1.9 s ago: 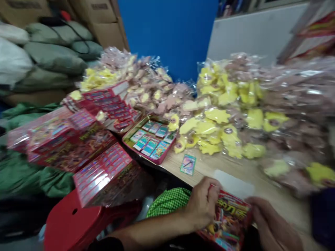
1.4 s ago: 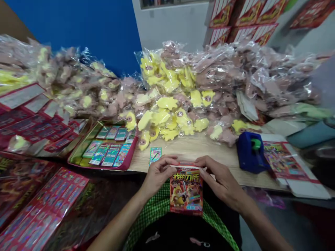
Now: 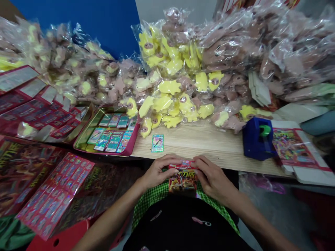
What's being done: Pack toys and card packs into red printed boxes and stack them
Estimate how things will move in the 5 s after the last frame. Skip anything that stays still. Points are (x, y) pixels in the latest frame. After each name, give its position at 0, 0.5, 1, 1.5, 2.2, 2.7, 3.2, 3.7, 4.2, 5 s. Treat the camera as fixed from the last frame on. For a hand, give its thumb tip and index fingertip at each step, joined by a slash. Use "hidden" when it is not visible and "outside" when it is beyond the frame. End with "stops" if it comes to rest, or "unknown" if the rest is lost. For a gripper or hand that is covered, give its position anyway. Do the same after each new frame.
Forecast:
red printed box: (183, 178) (220, 141) (221, 140) (223, 142) (224, 139) (196, 152) (196, 154) (199, 148) stops
bagged pink and pale yellow toy: (222, 119) (222, 119) (222, 119) (222, 119) (222, 119) (222, 119) (220, 122) (210, 130) (193, 133) (202, 137)
left hand: (178, 171)/(184, 164) (205, 140)/(214, 136) (212, 145)/(215, 144) (213, 146)/(216, 138) (223, 143)/(220, 144) (175, 138)/(174, 137) (200, 171)/(206, 144) (214, 129)/(211, 125) (193, 133)/(191, 125) (196, 131)/(195, 131)
right hand: (197, 170)/(190, 172) (269, 146)/(269, 151) unknown

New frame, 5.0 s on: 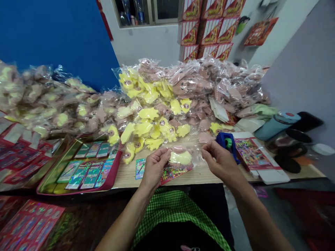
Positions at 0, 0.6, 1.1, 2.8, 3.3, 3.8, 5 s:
red printed box: (175, 171) (175, 171) (175, 171) (177, 161) (182, 159) (177, 173) (181, 168)
bagged pink and pale yellow toy: (181, 157) (175, 156) (170, 152) (202, 150) hidden hidden hidden
left hand: (173, 153)/(174, 152) (169, 150)/(169, 150) (162, 149)/(161, 147) (183, 174)/(175, 145) (193, 171)/(175, 142) (168, 158)/(164, 153) (98, 151)/(99, 155)
right hand: (202, 152)/(203, 153) (204, 154)/(204, 158) (201, 152)/(202, 156) (219, 141)/(215, 139) (196, 155)/(191, 152) (168, 156)/(169, 159) (150, 191)/(143, 190)

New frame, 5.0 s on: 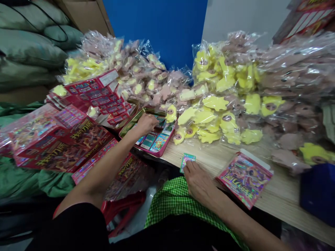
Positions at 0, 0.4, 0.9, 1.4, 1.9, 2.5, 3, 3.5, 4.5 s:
red printed box: (245, 178) (245, 178) (245, 178) (262, 173) (243, 158) (252, 165) (250, 164) (242, 163) (282, 169)
teal and orange card pack: hidden (153, 120) (259, 148) (289, 157) hidden hidden hidden hidden hidden
left hand: (156, 123)/(155, 126) (162, 115)/(163, 116) (244, 153)/(227, 146) (267, 185)/(275, 144) (259, 172)/(231, 137) (240, 161)/(244, 162) (244, 160)/(241, 147) (247, 174)/(257, 165) (284, 176)/(289, 175)
right hand: (191, 177)/(184, 173) (198, 160)/(190, 156) (276, 150)/(266, 153) (312, 157)/(308, 155) (279, 170)/(280, 156) (281, 173)/(277, 162) (281, 175)/(272, 170) (280, 182)/(268, 183) outside

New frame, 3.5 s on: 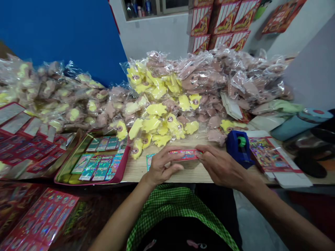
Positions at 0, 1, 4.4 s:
red printed box: (183, 156) (206, 150) hidden
left hand: (183, 166)/(186, 156) (204, 156)/(206, 154) (190, 195)/(180, 156)
right hand: (204, 161)/(199, 165) (248, 164)/(251, 172) (193, 183)/(184, 162)

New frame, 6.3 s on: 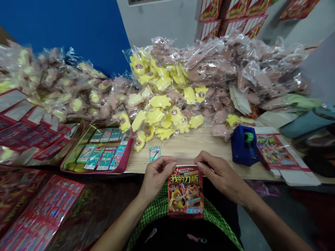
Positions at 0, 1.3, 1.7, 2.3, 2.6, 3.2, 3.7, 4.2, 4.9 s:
red printed box: (186, 191) (212, 143) (216, 144) (215, 146) (213, 146) (200, 148) (181, 155) (177, 152) (177, 152)
teal and orange card pack with sword picture: (155, 154) (155, 154) (155, 154) (155, 154) (155, 154) (155, 154) (155, 154) (151, 166) (172, 163)
left hand: (176, 164)/(176, 162) (199, 152)/(206, 147) (203, 152)/(208, 150) (205, 155)/(208, 150) (205, 155)/(212, 148) (183, 143)/(183, 140) (158, 175)/(159, 166) (144, 170)/(148, 167) (112, 141)/(115, 141)
right hand: (197, 164)/(197, 171) (251, 150)/(251, 155) (241, 161)/(242, 170) (217, 152)/(218, 128) (211, 150)/(211, 131) (208, 152)/(215, 136) (197, 169)/(190, 160) (183, 166)/(176, 150) (175, 162)/(178, 164)

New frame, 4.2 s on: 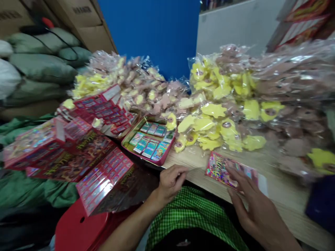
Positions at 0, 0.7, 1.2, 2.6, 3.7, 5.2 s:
red printed box: (233, 174) (233, 174) (233, 174) (242, 174) (224, 179) (220, 185)
teal and orange card pack with sword picture: (193, 172) (215, 178) (218, 178) (271, 178) hidden hidden
left hand: (186, 173)/(190, 171) (156, 134)/(158, 135) (156, 134)/(158, 136) (242, 194)/(248, 160) (237, 192)/(210, 149) (250, 158)/(226, 148)
right hand: (231, 187)/(226, 167) (221, 179)/(222, 183) (224, 178)/(225, 182) (286, 185)/(273, 171) (258, 183)/(250, 172) (242, 172)/(240, 161)

